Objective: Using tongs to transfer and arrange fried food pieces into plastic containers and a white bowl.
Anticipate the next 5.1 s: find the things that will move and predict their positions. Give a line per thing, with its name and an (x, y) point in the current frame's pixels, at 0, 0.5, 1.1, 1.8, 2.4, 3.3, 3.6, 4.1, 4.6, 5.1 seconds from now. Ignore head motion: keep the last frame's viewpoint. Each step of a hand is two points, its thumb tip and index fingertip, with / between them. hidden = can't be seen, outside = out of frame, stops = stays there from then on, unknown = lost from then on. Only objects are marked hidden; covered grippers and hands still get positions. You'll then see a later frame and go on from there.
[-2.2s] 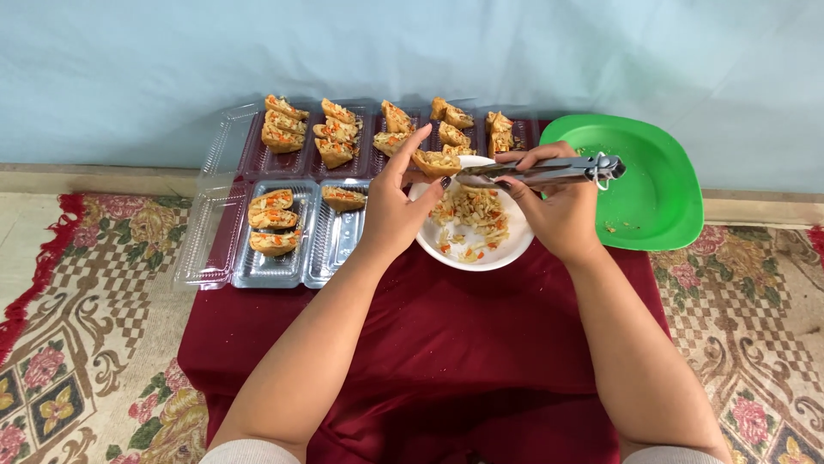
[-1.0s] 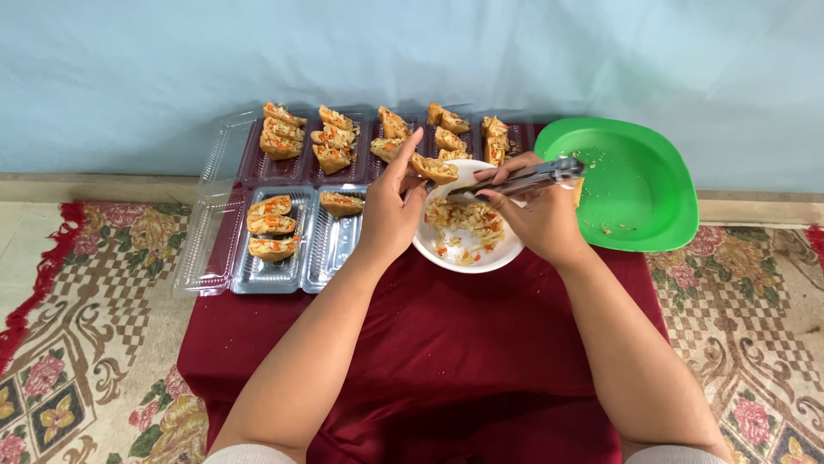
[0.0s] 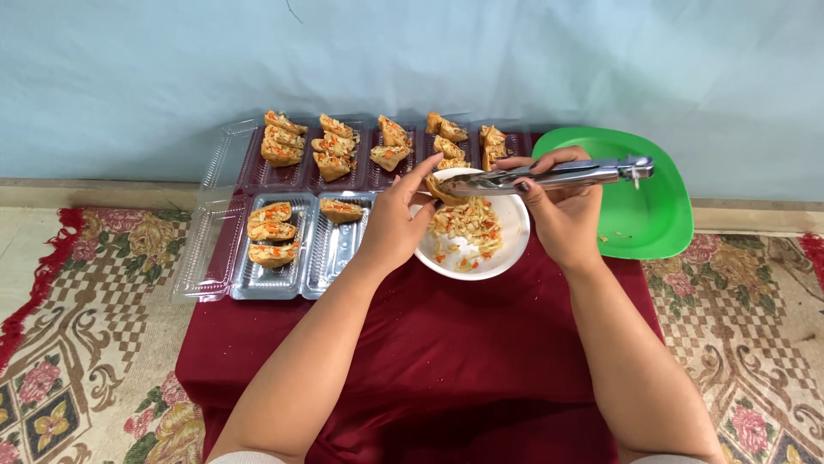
metal tongs: (546, 177) (561, 172) (542, 174) (533, 179) (512, 187) (512, 188) (522, 183) (546, 174) (551, 171) (558, 171)
stuffed fried tofu piece: (443, 192) (444, 190) (432, 174) (434, 177) (435, 174) (435, 175) (436, 175) (433, 179) (442, 189) (444, 189)
left hand: (431, 209)/(443, 152) (429, 208)/(437, 151) (421, 198)/(417, 137) (426, 200)/(422, 140) (425, 199)/(412, 137) (422, 196)/(422, 142) (427, 198)/(423, 142) (422, 200)/(417, 140) (431, 209)/(435, 151) (434, 209)/(438, 153)
right hand: (517, 174)/(541, 167) (529, 169)/(550, 164) (510, 173)/(533, 168) (497, 187)/(516, 178) (479, 197)/(499, 186) (480, 197)/(500, 187) (483, 192)/(505, 182) (511, 172)/(529, 171) (534, 162)/(550, 160) (537, 162)/(555, 159)

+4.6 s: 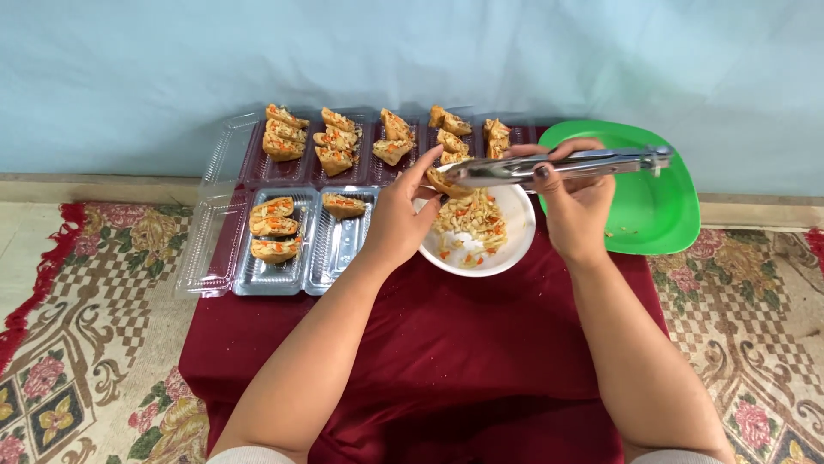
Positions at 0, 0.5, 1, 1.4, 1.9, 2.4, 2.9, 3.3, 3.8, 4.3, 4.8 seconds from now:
metal tongs: (556, 166) (564, 166) (554, 169) (553, 170) (514, 185) (522, 183) (530, 180) (536, 177) (522, 182) (567, 161) (559, 164)
stuffed fried tofu piece: (445, 184) (447, 184) (444, 189) (436, 174) (439, 171) (439, 174) (440, 174) (442, 173) (435, 169) (446, 183) (448, 185)
left hand: (434, 204)/(439, 146) (437, 205)/(442, 147) (448, 208)/(448, 151) (428, 197)/(426, 138) (425, 190)/(426, 135) (427, 192)/(429, 135) (427, 192)/(428, 136) (428, 194)/(429, 139) (426, 193)/(423, 137) (431, 202)/(434, 149) (435, 203)/(441, 147)
right hand: (539, 157)/(556, 155) (543, 157)/(561, 154) (536, 160)/(554, 155) (514, 176)/(533, 170) (479, 199)/(498, 189) (487, 197)/(504, 186) (492, 190)/(511, 179) (497, 183)/(517, 176) (487, 190)/(505, 183) (555, 150)/(570, 151) (541, 159)/(560, 155)

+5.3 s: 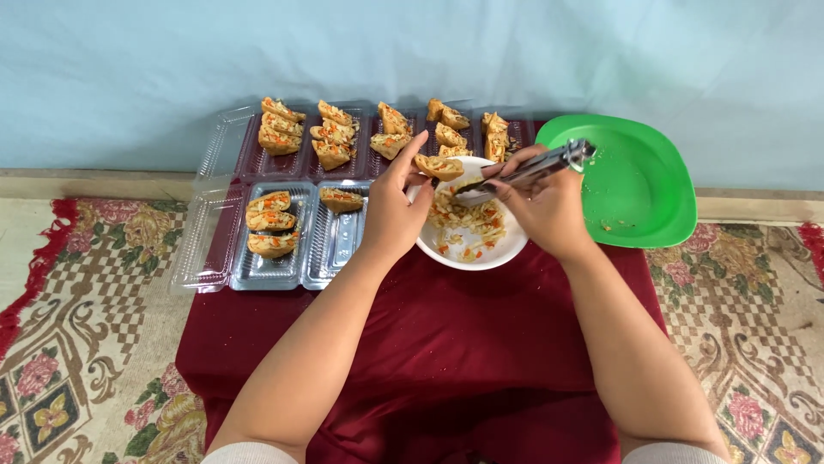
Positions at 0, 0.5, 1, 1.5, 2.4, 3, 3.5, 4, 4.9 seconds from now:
metal tongs: (523, 173) (526, 174) (554, 159) (579, 150) (554, 159) (556, 157) (586, 147) (587, 150) (575, 153)
stuffed fried tofu piece: (438, 168) (437, 163) (435, 161) (445, 178) (449, 186) (449, 186) (450, 182) (449, 182) (455, 187)
left hand: (426, 188)/(422, 132) (428, 187)/(424, 131) (430, 184)/(427, 131) (438, 196)/(443, 144) (444, 199)/(453, 147) (445, 201)/(456, 149) (439, 200)/(450, 149) (444, 203)/(449, 153) (446, 208)/(456, 159)
right hand: (485, 181)/(503, 174) (488, 182)/(508, 174) (518, 157)/(536, 158) (565, 141)/(580, 141) (534, 153)/(552, 150) (539, 149)/(557, 147) (582, 134)/(594, 135) (568, 143)/(587, 140) (560, 143)/(576, 143)

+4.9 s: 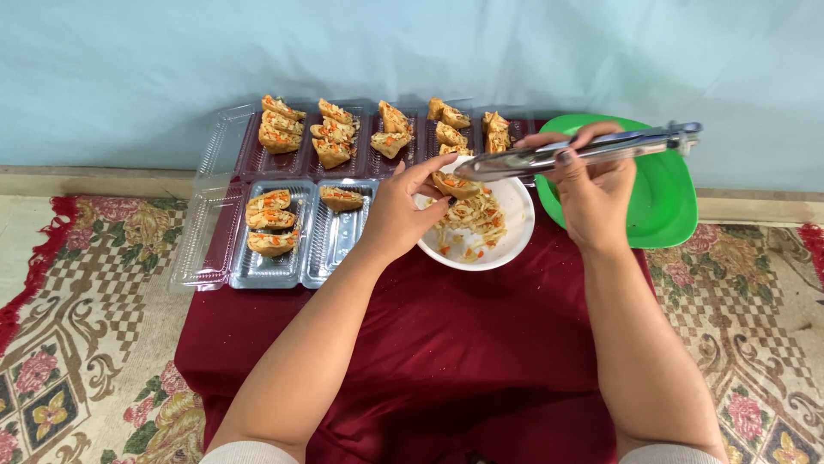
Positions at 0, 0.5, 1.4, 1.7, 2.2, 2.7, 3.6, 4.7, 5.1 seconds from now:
metal tongs: (577, 152) (573, 152) (539, 169) (526, 172) (532, 170) (575, 148) (559, 156) (565, 154) (557, 159)
stuffed fried tofu piece: (456, 186) (448, 180) (438, 169) (439, 169) (439, 166) (440, 169) (450, 182) stops
left hand: (447, 207)/(457, 157) (439, 200)/(448, 153) (431, 192)/(437, 144) (431, 192)/(440, 145) (430, 191)/(438, 144) (428, 192)/(434, 143) (443, 201)/(454, 154) stops
right hand: (562, 142)/(578, 142) (549, 143)/(567, 143) (497, 176)/(518, 170) (490, 181)/(511, 175) (494, 179)/(516, 169) (549, 141)/(568, 142) (541, 149)/(560, 148) (552, 147)/(570, 144) (533, 150)/(554, 150)

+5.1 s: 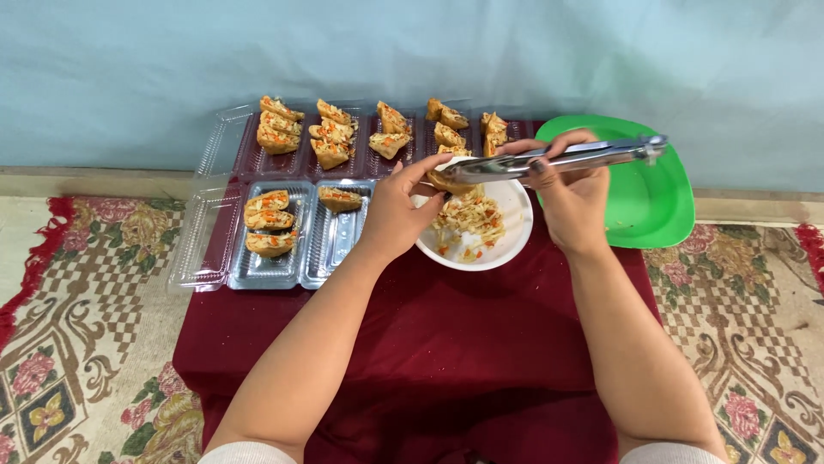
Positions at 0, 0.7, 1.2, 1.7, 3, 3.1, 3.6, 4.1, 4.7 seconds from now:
metal tongs: (555, 160) (539, 169) (529, 174) (527, 176) (576, 152) (562, 156) (556, 157) (579, 147) (577, 151)
stuffed fried tofu piece: (448, 183) (436, 164) (436, 164) (440, 167) (446, 174) (448, 180) (450, 183) (449, 177) (435, 165)
left hand: (441, 201)/(453, 155) (426, 189)/(431, 145) (425, 186)/(430, 142) (428, 188)/(436, 145) (436, 193)/(443, 145) (440, 197)/(447, 149) (444, 201)/(454, 154) (438, 197)/(450, 150) (425, 190)/(433, 143)
right hand: (532, 151)/(552, 150) (499, 175)/(524, 167) (488, 185)/(512, 177) (489, 189)/(508, 182) (561, 142)/(579, 142) (545, 148)/(565, 145) (535, 152)/(556, 147) (584, 138)/(590, 135) (552, 146)/(568, 143)

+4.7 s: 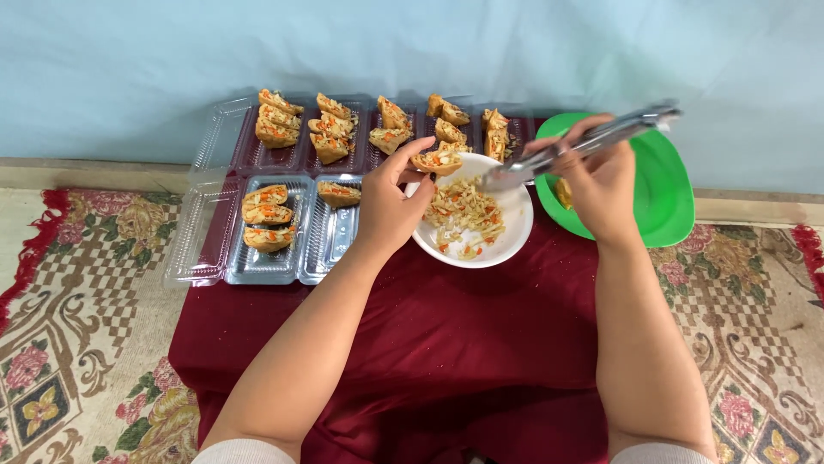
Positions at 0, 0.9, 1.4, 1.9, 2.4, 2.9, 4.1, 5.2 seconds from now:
metal tongs: (579, 148) (515, 179) (519, 172) (529, 169) (515, 178) (515, 173) (552, 151) (562, 144)
stuffed fried tofu piece: (436, 161) (439, 161) (432, 158) (433, 157) (434, 157) (432, 158) (450, 176) (454, 176)
left hand: (425, 186)/(435, 139) (427, 185)/(435, 141) (424, 181)/(429, 140) (425, 178)/(428, 139) (425, 181)/(429, 135) (426, 177)/(416, 119) (442, 195)/(448, 145) (442, 198)/(450, 143)
right hand: (555, 143)/(570, 141) (473, 192)/(490, 179) (487, 181)/(502, 173) (494, 176)/(510, 169) (479, 185)/(498, 176) (481, 181)/(494, 175) (543, 145)/(558, 142) (571, 134)/(576, 133)

